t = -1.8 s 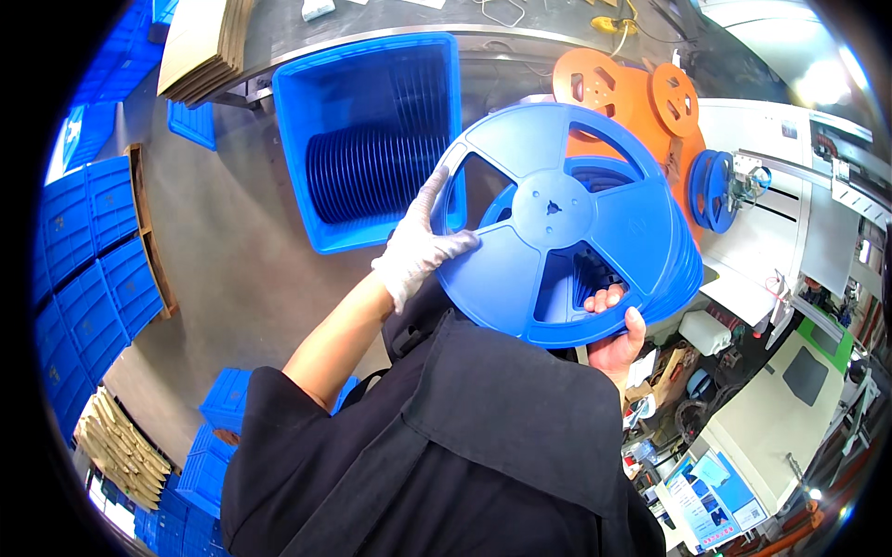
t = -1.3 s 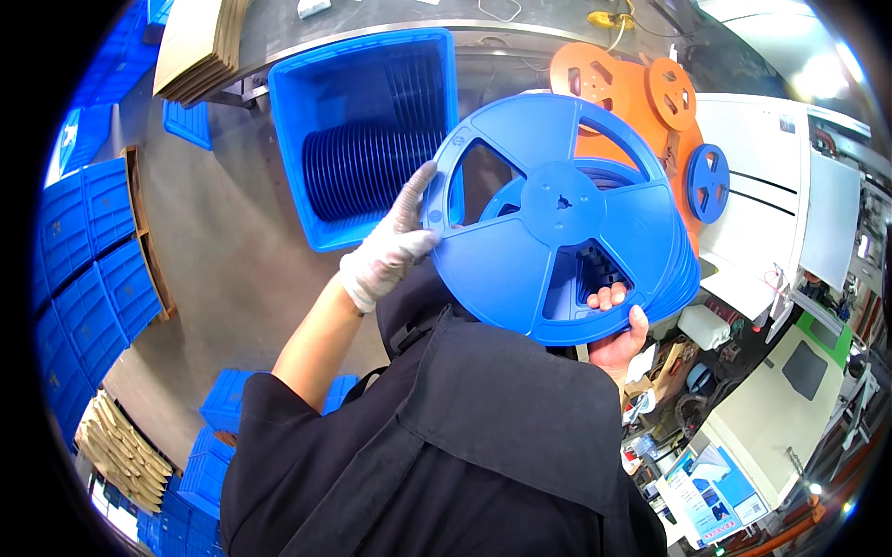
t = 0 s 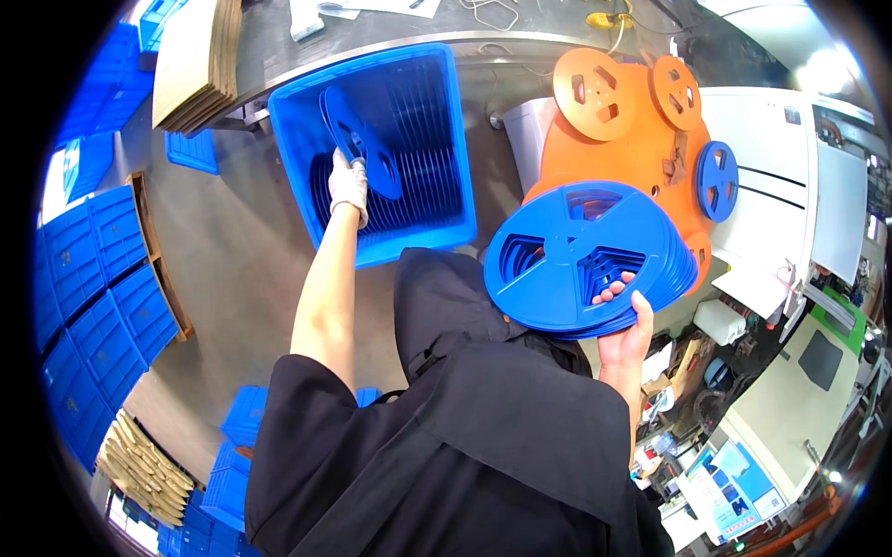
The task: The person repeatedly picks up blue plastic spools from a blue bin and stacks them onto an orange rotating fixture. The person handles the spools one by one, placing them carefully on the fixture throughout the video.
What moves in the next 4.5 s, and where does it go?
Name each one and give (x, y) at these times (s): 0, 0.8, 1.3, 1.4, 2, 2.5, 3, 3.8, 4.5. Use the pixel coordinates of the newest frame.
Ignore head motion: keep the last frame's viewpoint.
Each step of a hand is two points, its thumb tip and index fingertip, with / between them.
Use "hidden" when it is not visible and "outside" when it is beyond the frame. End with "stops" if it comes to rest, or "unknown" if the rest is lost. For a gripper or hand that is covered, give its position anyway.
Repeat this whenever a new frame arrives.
stack of blue spools: (591, 259) (596, 252) (583, 256) (590, 261) (598, 260) (588, 248) (579, 247) (586, 243) (586, 231)
blue plastic spool: (361, 143) (394, 116) (394, 116) (394, 116) (394, 116) hidden hidden hidden hidden
blue plastic spool: (574, 245) (582, 243) (570, 251) (570, 256) (584, 248) (454, 205) (381, 196) (367, 139) (383, 118)
blue plastic spool: hidden hidden hidden hidden hidden (569, 271) (543, 249) (560, 217) (556, 205)
left hand: (357, 163)/(341, 151) (396, 179)/(374, 158) (585, 274)/(603, 226) (557, 243)/(562, 195) (462, 219)/(450, 194) (452, 219)/(484, 203) (377, 211)/(431, 196) (369, 147)/(376, 158) (362, 178)/(374, 180)
right hand: (637, 293)/(627, 274) (678, 321)/(654, 306) (662, 335)/(638, 324) (662, 338)/(637, 326) (672, 321)/(648, 307) (609, 292)/(597, 270) (629, 273)/(609, 266) (630, 275)/(614, 269) (650, 279)/(622, 271)

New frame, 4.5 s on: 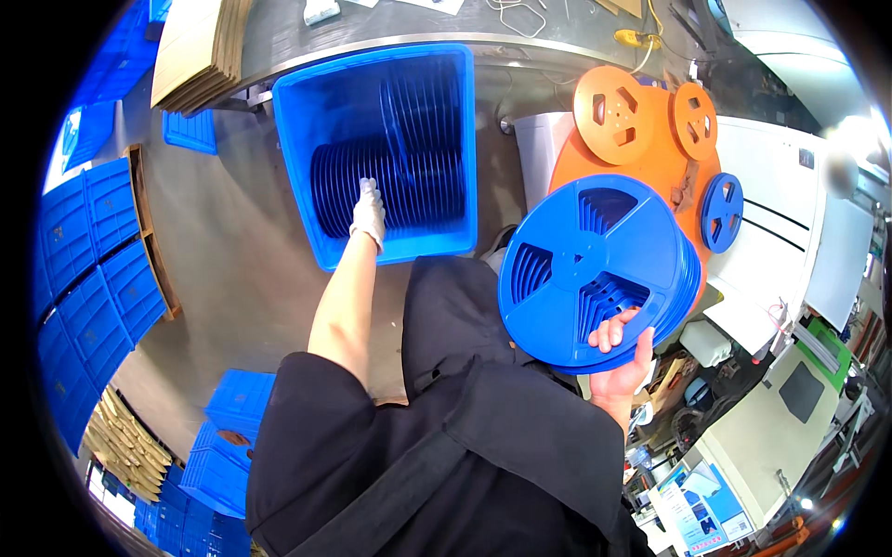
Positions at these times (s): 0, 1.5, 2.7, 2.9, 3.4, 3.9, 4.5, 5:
stack of blue spools: (599, 273) (627, 311) (609, 303) (613, 308) (626, 310) (607, 311) (610, 324) (610, 311)
blue plastic spool: (581, 260) (619, 372) (371, 190) (385, 165) (421, 174) (421, 174) hidden hidden
blue plastic spool: hidden hidden (604, 321) (609, 324) (642, 337) (618, 355) (596, 289) (503, 206)
left hand: (366, 180)/(378, 181) (469, 305)/(494, 295) (374, 207)/(372, 194) (380, 188)/(381, 178) (441, 212)/(428, 179) (563, 289)/(573, 251) (480, 297)/(508, 290) (435, 284)/(438, 263)
right hand: (656, 328)/(629, 316) (698, 319)/(662, 292) (663, 326)/(640, 311) (664, 333)/(642, 319) (688, 381)/(660, 365) (680, 376)/(647, 366) (692, 321)/(654, 297) (667, 323)/(640, 305)

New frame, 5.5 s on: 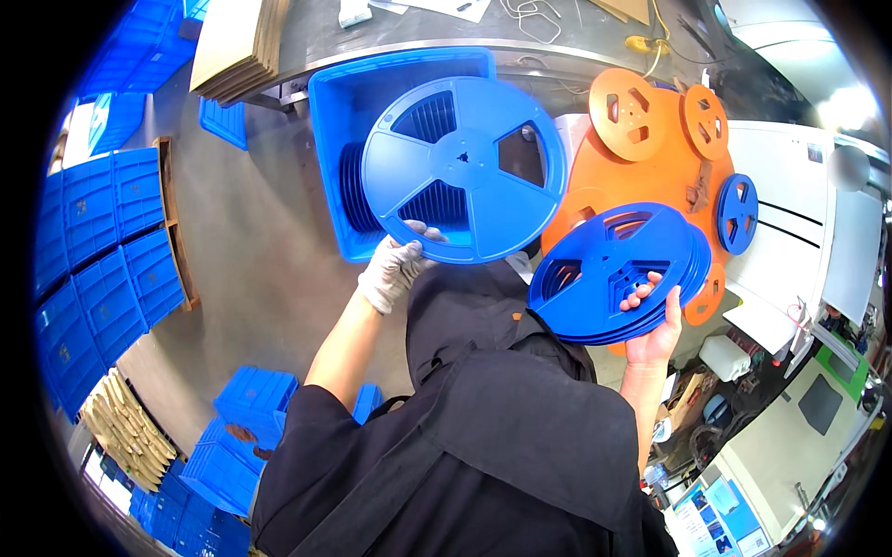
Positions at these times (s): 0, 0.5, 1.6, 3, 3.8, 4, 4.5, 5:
stack of blue spools: (619, 273) (620, 274) (615, 257) (641, 279) (627, 271) (626, 271) (640, 257) (587, 242)
blue plastic spool: (464, 162) (378, 161) (422, 113) hidden hidden hidden hidden hidden
blue plastic spool: (606, 259) (609, 261) (604, 252) (547, 183) (372, 162) (387, 139) (417, 115) (417, 115)
blue plastic spool: hidden hidden hidden (629, 265) (616, 259) (617, 258) (633, 244) (584, 240)
left hand: (418, 243)/(421, 226) (389, 204)/(387, 191) (572, 238)/(578, 194) (475, 266)/(476, 249) (389, 205)/(388, 193) (394, 185)/(395, 174) (421, 175)/(399, 144) (616, 292)/(643, 247)
right hand: (679, 287)/(654, 274) (672, 291)/(650, 281) (706, 340)/(666, 332) (699, 282)/(672, 269) (679, 292)/(653, 276) (677, 293)/(654, 277) (700, 318)/(675, 288) (684, 322)/(655, 308)

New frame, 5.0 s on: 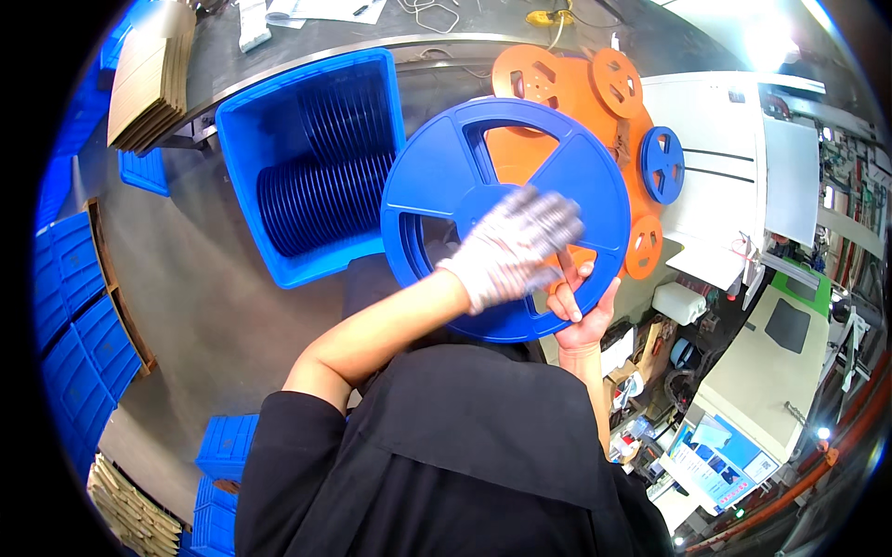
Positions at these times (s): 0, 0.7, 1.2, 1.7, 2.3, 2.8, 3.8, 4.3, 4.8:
stack of blue spools: (505, 220) (543, 219) hidden hidden hidden hidden hidden hidden hidden
blue plastic spool: (495, 219) (535, 203) (479, 189) (428, 172) (276, 172) (312, 170) (307, 132) stops
blue plastic spool: hidden hidden (578, 240) (555, 231) (548, 232) (553, 222) (515, 209) (503, 201) (454, 180)
left hand: (544, 263)/(562, 213) (422, 248)/(452, 233) (395, 259)/(401, 238) (368, 252)/(373, 231) (291, 208)/(284, 198) (316, 195)/(291, 179) (381, 202)/(389, 167) (415, 254)/(423, 244) (385, 253)/(389, 241)
right hand: (622, 278)/(588, 270) (657, 255)/(614, 224) (636, 256)/(609, 240) (623, 245)/(593, 231) (618, 248)/(587, 236) (630, 260)/(596, 238) (635, 261)/(601, 247) (675, 250)/(623, 208) (637, 250)/(617, 232)

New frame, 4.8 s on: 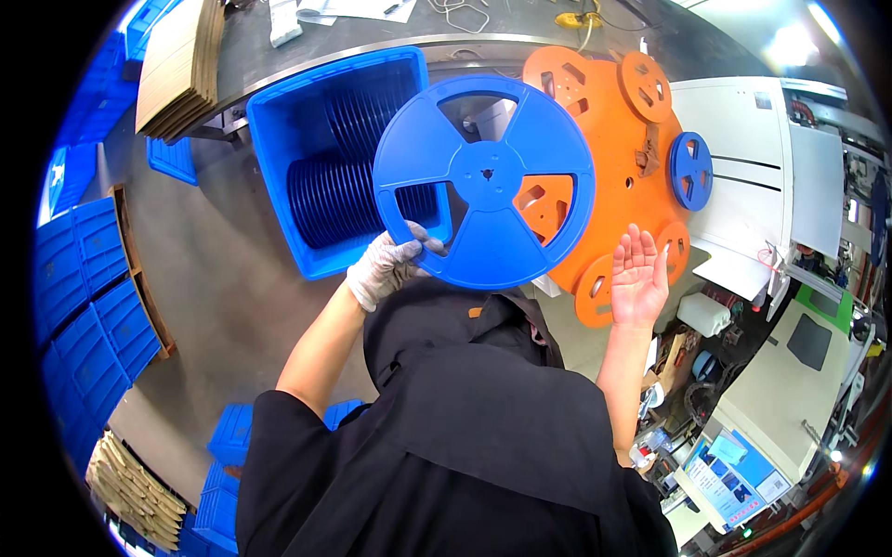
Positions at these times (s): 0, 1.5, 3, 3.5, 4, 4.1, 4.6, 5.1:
blue plastic spool: (486, 175) (335, 129) (333, 133) (326, 128) (327, 142) (330, 143) (332, 120) hidden
left hand: (415, 243)/(420, 232) (370, 241)/(347, 223) (344, 158)/(339, 149) (319, 166)/(320, 149) (323, 179)/(319, 162) (330, 179)/(319, 162) (359, 227)/(353, 213) (349, 261)/(352, 248)
right hand: (665, 253)/(646, 234) (611, 307)/(595, 294) (466, 352)/(461, 352) (460, 351)/(454, 352) (461, 350)/(456, 347) (460, 351)/(454, 348) (464, 351)/(460, 346) (517, 442)/(512, 435)

